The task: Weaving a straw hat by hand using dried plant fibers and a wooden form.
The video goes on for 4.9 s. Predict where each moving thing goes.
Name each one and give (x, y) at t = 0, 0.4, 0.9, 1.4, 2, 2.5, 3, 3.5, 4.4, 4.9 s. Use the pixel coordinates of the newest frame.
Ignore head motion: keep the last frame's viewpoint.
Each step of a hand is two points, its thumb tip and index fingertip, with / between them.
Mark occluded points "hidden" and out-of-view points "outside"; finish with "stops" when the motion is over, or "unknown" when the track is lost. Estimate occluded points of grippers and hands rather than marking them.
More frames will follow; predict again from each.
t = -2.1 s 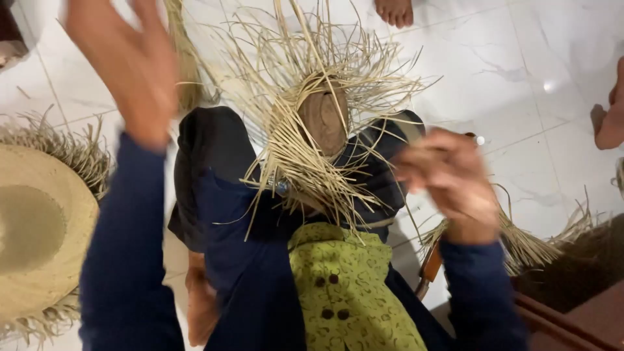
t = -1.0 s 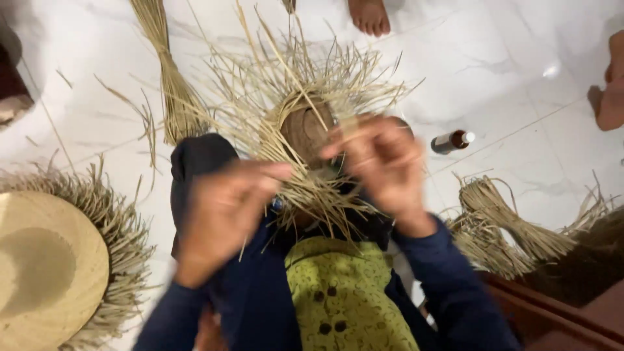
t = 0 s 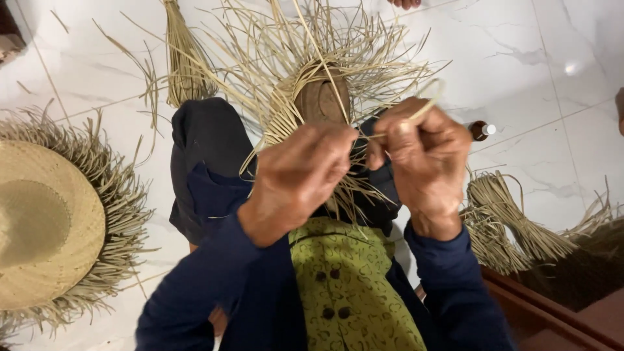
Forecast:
partly woven straw hat on wooden form: (310, 105) (310, 105) (310, 105) (298, 131) (293, 123) (302, 122) (301, 123) (302, 123) (302, 119) (308, 116)
single straw strand: (375, 136) (387, 112) (294, 119) (277, 126) (259, 134) hidden hidden hidden hidden hidden
left hand: (339, 142)/(355, 131) (200, 133)/(201, 125) (281, 138)/(287, 132) (274, 134)/(260, 131) (233, 147)/(240, 146) (267, 130)/(272, 129) (265, 129)/(266, 125) (269, 136)/(264, 134) (266, 129)/(266, 127) (264, 131)/(266, 134)
right hand: (402, 124)/(390, 128) (567, 156)/(612, 93) (312, 119)/(305, 120) (293, 122)/(290, 120) (268, 131)/(276, 129) (289, 121)/(280, 124) (302, 134)/(276, 128) (272, 144)/(277, 131) (275, 144)/(274, 138) (281, 134)/(276, 123)

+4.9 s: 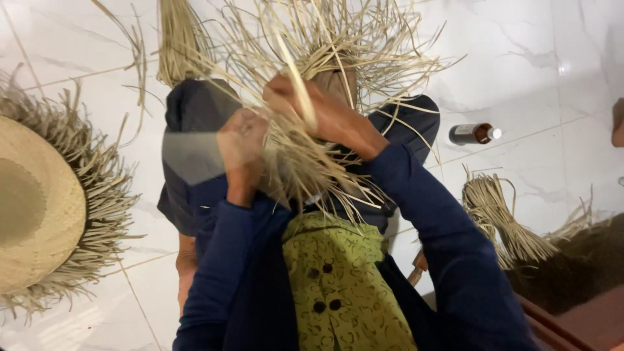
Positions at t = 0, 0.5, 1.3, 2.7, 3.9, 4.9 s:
left hand: (262, 114)/(264, 118) (269, 116)/(266, 123) (272, 111)/(270, 115) (274, 103)/(275, 101) (286, 106)/(282, 108) (285, 98)/(278, 102)
right hand: (280, 118)/(276, 106) (268, 91)/(265, 83) (271, 85)/(274, 88) (288, 108)/(277, 110) (287, 80)/(289, 71) (287, 89)/(298, 86)

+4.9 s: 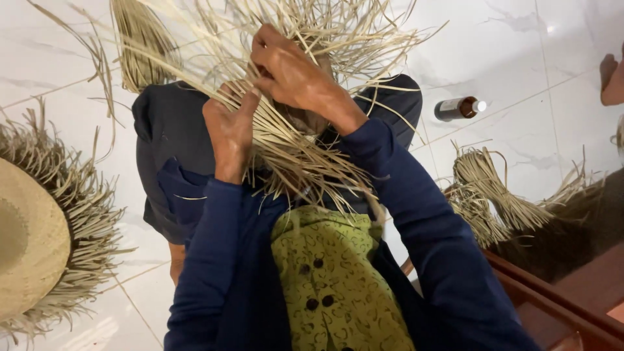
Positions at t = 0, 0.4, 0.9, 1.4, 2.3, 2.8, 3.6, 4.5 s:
left hand: (254, 94)/(248, 99) (258, 95)/(255, 92) (257, 95)/(248, 98) (263, 91)/(257, 93) (264, 86)/(263, 86) (264, 92)/(259, 95) (255, 90)/(261, 85) (270, 75)/(258, 90)
right hand: (257, 84)/(268, 79) (264, 87)/(265, 80) (264, 81)/(260, 87) (264, 83)/(272, 72) (277, 89)/(276, 91) (259, 48)/(266, 45) (272, 89)/(278, 75) (371, 191)/(361, 188)

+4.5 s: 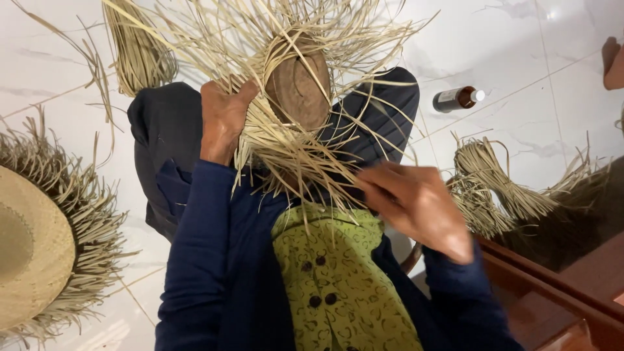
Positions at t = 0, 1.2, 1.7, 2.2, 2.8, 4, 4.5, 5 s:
long tied bundle of straw: (139, 49) (139, 49) (139, 49) (139, 49) (139, 49) (139, 49) (115, 16) outside
left hand: (259, 75)/(248, 91) (209, 79)/(219, 85) (272, 178)/(282, 180) (309, 186)/(312, 197) (237, 231)/(253, 230) (111, 79)/(119, 78) (153, 53)/(132, 59) (127, 55)/(126, 59)
right hand: (365, 189)/(356, 185) (286, 193)/(279, 185) (272, 171)/(282, 174) (321, 179)/(330, 190) (239, 286)/(244, 286) (251, 274)/(231, 267) (254, 266)/(235, 261) (257, 262)/(239, 257)

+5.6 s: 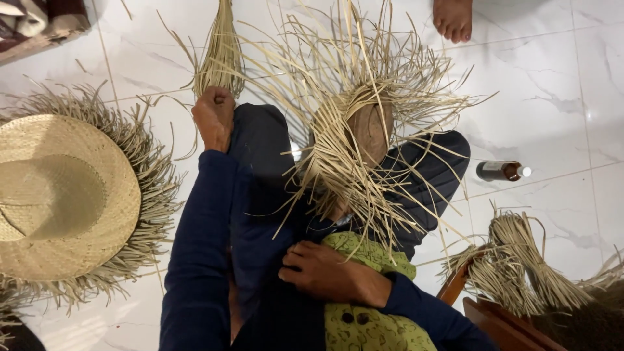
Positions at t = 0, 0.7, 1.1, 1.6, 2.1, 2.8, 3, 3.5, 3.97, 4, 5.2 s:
long tied bundle of straw: (222, 51) (211, 48) (217, 89) (231, 98) (229, 100) (243, 89) stops
single straw strand: hidden hidden hidden hidden hidden (258, 246) (263, 245) (254, 198) (321, 223) (316, 219) (554, 191)
left hand: (226, 96)/(228, 97) (207, 71)/(214, 83) (214, 134)/(218, 135) (243, 156)/(236, 151) (235, 155)/(231, 155) (181, 116)/(182, 102) (286, 221)/(302, 232) (344, 236)/(366, 233) (226, 154)/(169, 140) (208, 148)/(174, 140) (365, 257)/(365, 212)
right hand: (298, 283)/(284, 274) (286, 235)/(276, 235) (242, 171)/(243, 153) (259, 150)/(252, 144) (257, 172)/(251, 176) (377, 234)/(367, 222) (347, 230)/(337, 219) (383, 233)/(362, 251) (415, 288)/(408, 291) (424, 288)/(416, 289) (489, 220)/(515, 209)

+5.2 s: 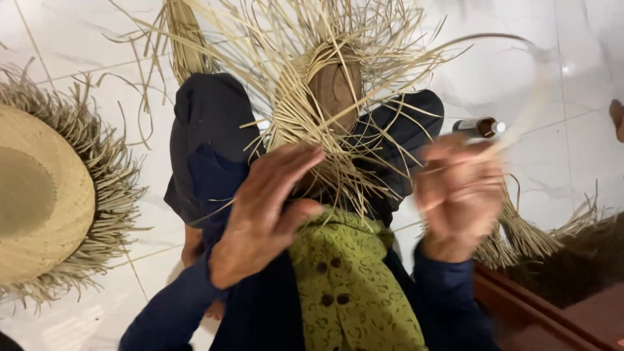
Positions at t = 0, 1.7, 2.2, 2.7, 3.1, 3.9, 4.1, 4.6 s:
single straw strand: (522, 122) (330, 87) (364, 144) (344, 93) (271, 119) hidden hidden hidden
left hand: (327, 210)/(325, 163) (211, 149)/(222, 158) (349, 157)/(356, 136) (242, 141)/(243, 149) (259, 125)/(255, 130) (264, 122)/(256, 100) (275, 115)/(276, 114) (269, 107)/(272, 120)

